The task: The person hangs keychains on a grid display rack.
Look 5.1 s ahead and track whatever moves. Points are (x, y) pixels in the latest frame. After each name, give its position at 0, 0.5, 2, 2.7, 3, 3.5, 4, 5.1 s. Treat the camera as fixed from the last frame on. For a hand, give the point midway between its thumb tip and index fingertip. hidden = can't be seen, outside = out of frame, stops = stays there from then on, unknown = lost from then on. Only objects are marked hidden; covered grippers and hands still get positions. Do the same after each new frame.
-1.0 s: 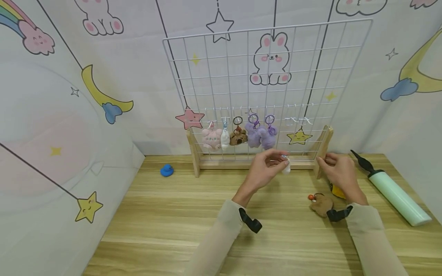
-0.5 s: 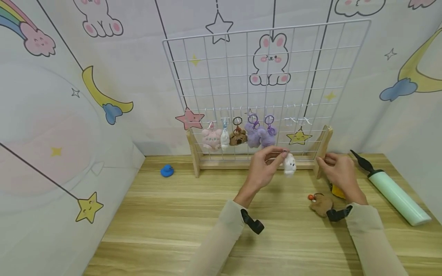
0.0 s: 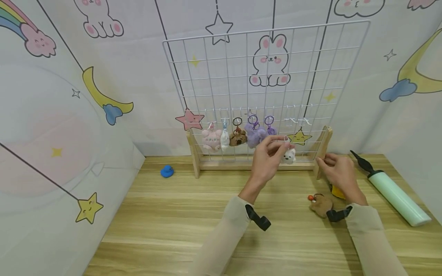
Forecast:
white plush keychain: (289, 156) (294, 146) (288, 136) stops
brown plush keychain with orange ball: (321, 205) (321, 205) (321, 205) (322, 205) (320, 207) (318, 207) (319, 208) (311, 182)
left hand: (284, 142) (289, 131) (301, 173) (309, 201) (307, 202) (305, 200) (307, 202) (298, 175)

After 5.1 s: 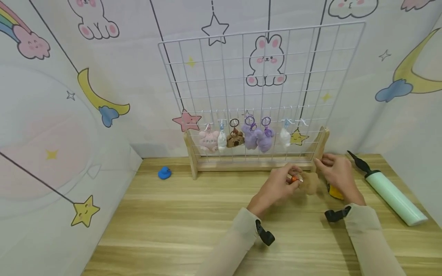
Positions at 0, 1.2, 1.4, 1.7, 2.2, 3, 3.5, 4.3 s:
brown plush keychain with orange ball: (308, 182) (289, 158) (279, 161) (282, 163) (289, 158) (300, 149) (303, 147) (301, 144)
left hand: (296, 176) (278, 146) (277, 144) (282, 144) (289, 139) (296, 132) (296, 127) (292, 131)

